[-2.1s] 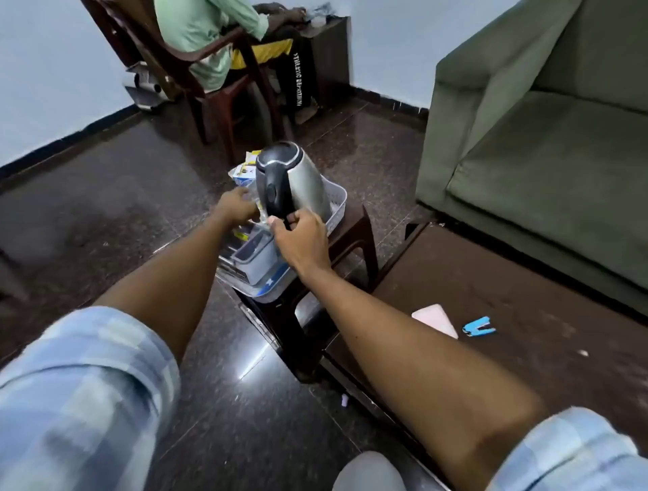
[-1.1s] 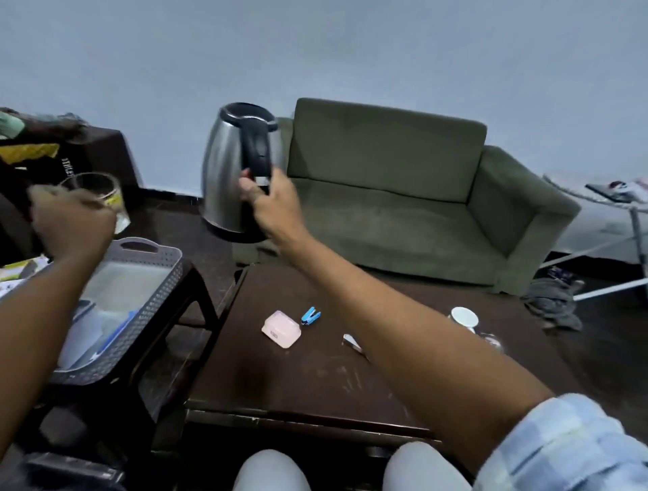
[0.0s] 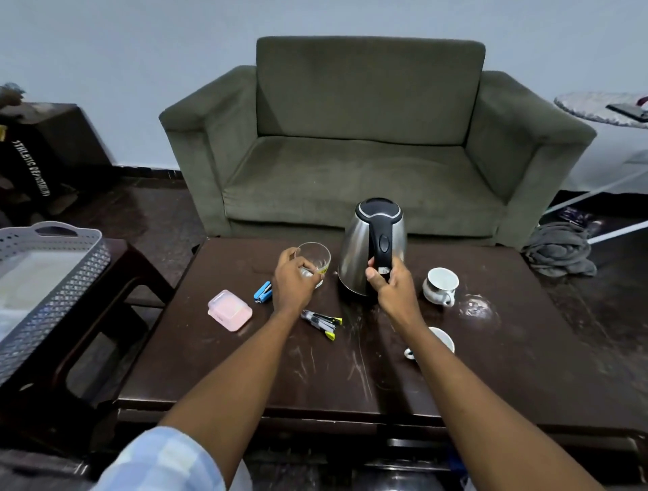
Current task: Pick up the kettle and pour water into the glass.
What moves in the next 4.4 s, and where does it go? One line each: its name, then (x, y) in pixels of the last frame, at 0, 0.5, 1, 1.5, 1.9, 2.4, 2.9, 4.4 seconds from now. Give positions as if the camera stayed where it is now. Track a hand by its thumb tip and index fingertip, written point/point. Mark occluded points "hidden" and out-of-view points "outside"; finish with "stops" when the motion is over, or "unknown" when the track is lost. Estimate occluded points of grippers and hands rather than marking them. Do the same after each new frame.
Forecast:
steel electric kettle: (373, 248) (379, 248) (377, 238) (377, 235) (385, 214) (397, 196) (405, 183) (380, 247)
left hand: (321, 279)/(315, 274) (325, 274)/(292, 244) (326, 270)/(298, 244) (331, 271)/(303, 245) (333, 273)/(304, 245) (332, 274)/(304, 245) (333, 275)/(303, 246) (332, 269)/(301, 243)
right hand: (368, 274)/(368, 267) (386, 230)/(400, 251) (367, 200)/(383, 206) (341, 202)/(360, 199) (340, 186)/(359, 177) (347, 164)/(365, 154) (352, 152)/(369, 140) (392, 233)/(405, 248)

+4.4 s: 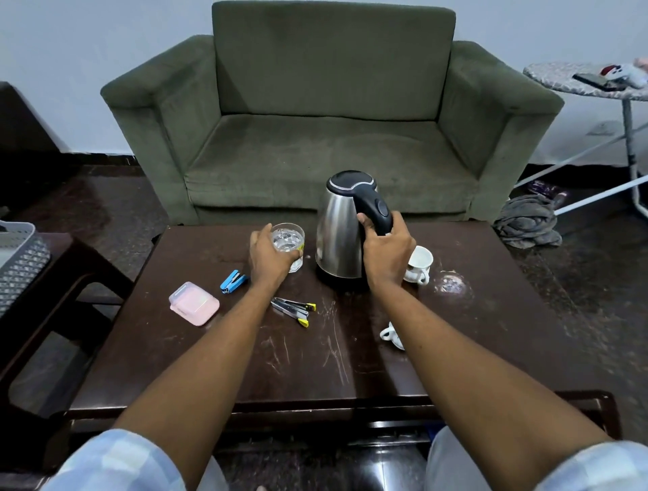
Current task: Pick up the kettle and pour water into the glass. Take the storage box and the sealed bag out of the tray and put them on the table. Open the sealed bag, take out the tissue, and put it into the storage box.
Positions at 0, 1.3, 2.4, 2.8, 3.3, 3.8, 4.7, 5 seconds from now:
steel electric kettle: (350, 227) (383, 234) stops
clear drinking glass: (288, 246) (327, 249) stops
small grey storage box: hidden outside outside outside outside (231, 362) (251, 295) (251, 295)
clear zip bag with blue seal: hidden outside outside outside (141, 192) (295, 215) (312, 174) (320, 158)
white folded tissue: hidden hidden hidden hidden (130, 184) (294, 207) (305, 180) (310, 168)
left hand: (303, 253)/(268, 227) (222, 316)/(191, 290) outside outside (42, 247)/(29, 210) (238, 387)/(251, 346) (284, 184)/(274, 143) (285, 99)/(278, 88)
right hand: (362, 211)/(376, 226) (279, 304)/(294, 287) outside outside (154, 185)/(169, 193) (317, 200)/(329, 213) (332, 151)/(337, 155) (367, 31)/(376, 41)

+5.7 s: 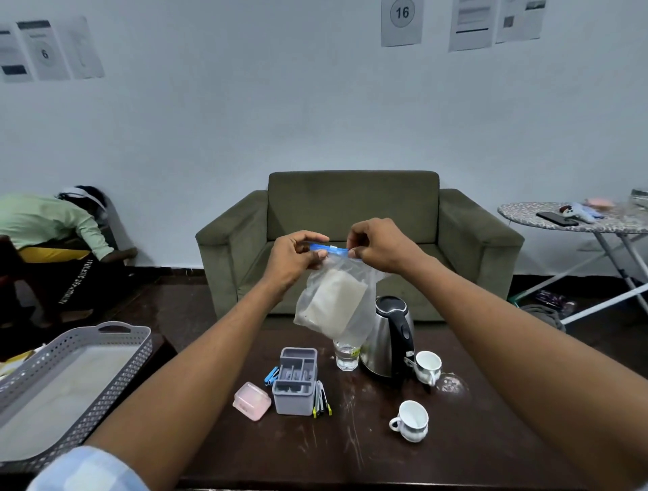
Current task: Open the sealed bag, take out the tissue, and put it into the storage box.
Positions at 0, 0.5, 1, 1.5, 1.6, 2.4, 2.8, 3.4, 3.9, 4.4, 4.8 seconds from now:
small grey storage box: (296, 382) (296, 382) (296, 382) (296, 382) (296, 382) (296, 382) (296, 382) (296, 382) (296, 382) (296, 382) (295, 364)
clear zip bag with blue seal: (338, 296) (342, 296) (351, 294) (355, 292) (350, 290) (353, 312) (340, 430) (359, 449) stops
white folded tissue: (334, 302) (338, 302) (344, 301) (353, 298) (346, 297) (347, 287) (365, 309) (314, 332) (294, 365) (294, 375) (296, 361)
left hand: (323, 255)/(323, 244) (323, 252)/(325, 245) (333, 251)/(337, 244) (332, 245)/(334, 240) (332, 245)/(336, 240) (309, 289)/(316, 287) (320, 366)/(328, 359) (309, 350)/(308, 335) (280, 388)/(285, 381) (272, 386)/(276, 389) (272, 377)/(269, 355)
right hand: (357, 252)/(352, 254) (351, 247)/(354, 248) (349, 248)/(352, 253) (360, 244)/(354, 246) (369, 246)/(354, 251) (362, 264)/(355, 268) (383, 281)/(379, 285) (319, 306)/(327, 299) (305, 390)/(304, 385) (312, 375)/(313, 370) (307, 378)/(303, 376)

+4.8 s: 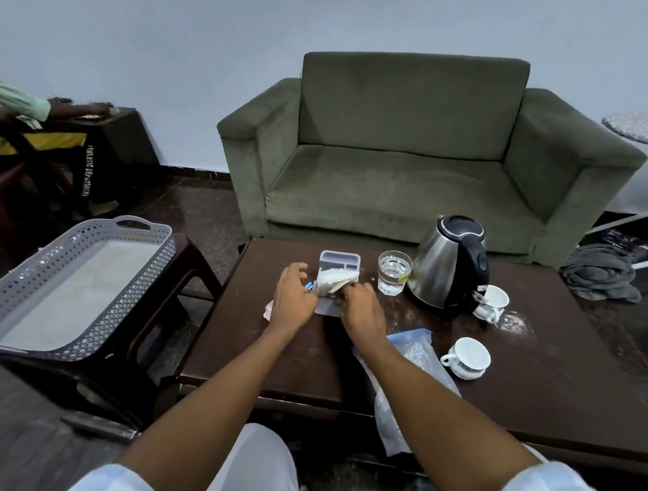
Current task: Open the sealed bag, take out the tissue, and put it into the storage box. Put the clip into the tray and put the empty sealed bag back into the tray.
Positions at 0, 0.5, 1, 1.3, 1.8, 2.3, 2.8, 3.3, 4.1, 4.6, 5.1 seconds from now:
small grey storage box: (336, 283) (342, 263) stops
clear zip bag with blue seal: (410, 385) (410, 385) (410, 385) (410, 385) (410, 385) (410, 385) (411, 408) (353, 317) (308, 248) (400, 119) (441, 81)
white folded tissue: (336, 280) (344, 252) stops
blue clip: (309, 286) (310, 288) (182, 220) (134, 258) (52, 324) stops
grey clip with yellow tips: hidden (353, 330) (215, 258) (50, 303) (65, 314) (79, 323) stops
small pink case: (270, 311) (270, 311) (270, 311) (270, 311) (270, 311) (273, 311) (294, 320) (288, 329) stops
left hand: (309, 295)/(306, 271) (313, 301)/(305, 285) (184, 227)/(176, 216) (20, 293)/(15, 294) (122, 264)/(128, 241) (314, 345)/(313, 305) (285, 327)/(291, 305) (339, 299)/(334, 298) (254, 218)/(259, 219) (383, 76)/(380, 69) (393, 70)/(335, 38)
right hand: (348, 300)/(343, 297) (350, 296)/(359, 289) (213, 257)/(225, 264) (57, 306)/(61, 288) (224, 271)/(222, 264) (364, 363)/(401, 333) (380, 362)/(380, 360) (361, 259)/(377, 276) (360, 242)/(361, 250) (451, 43)/(476, 19) (509, 68)/(524, 56)

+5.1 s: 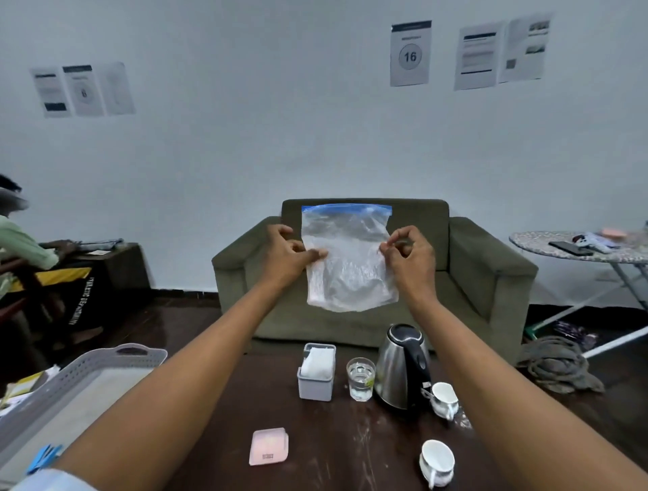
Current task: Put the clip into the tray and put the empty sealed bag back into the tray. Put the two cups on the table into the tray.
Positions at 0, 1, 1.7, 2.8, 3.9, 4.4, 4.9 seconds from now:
clear zip bag with blue seal: (349, 257) (83, 411) (95, 422) stops
small pink case: (268, 446) (268, 446) (263, 450) (120, 399) stops
white teacup: (436, 463) (436, 463) (436, 463) (436, 463) (429, 456) (173, 315) (83, 379)
white teacup: (443, 400) (443, 400) (443, 400) (443, 400) (444, 401) (356, 263) (140, 354)
left hand: (324, 251)/(292, 234) (57, 392)/(62, 386) (95, 400)/(79, 397) (92, 390)/(93, 388) (435, 470)/(432, 438) (182, 320)/(173, 298) (95, 383)/(81, 365)
right hand: (385, 249)/(389, 244) (123, 395)/(128, 382) (261, 472)/(261, 428) (300, 399)/(302, 388) (435, 404)/(454, 410) (341, 270)/(352, 273) (132, 365)/(145, 357)

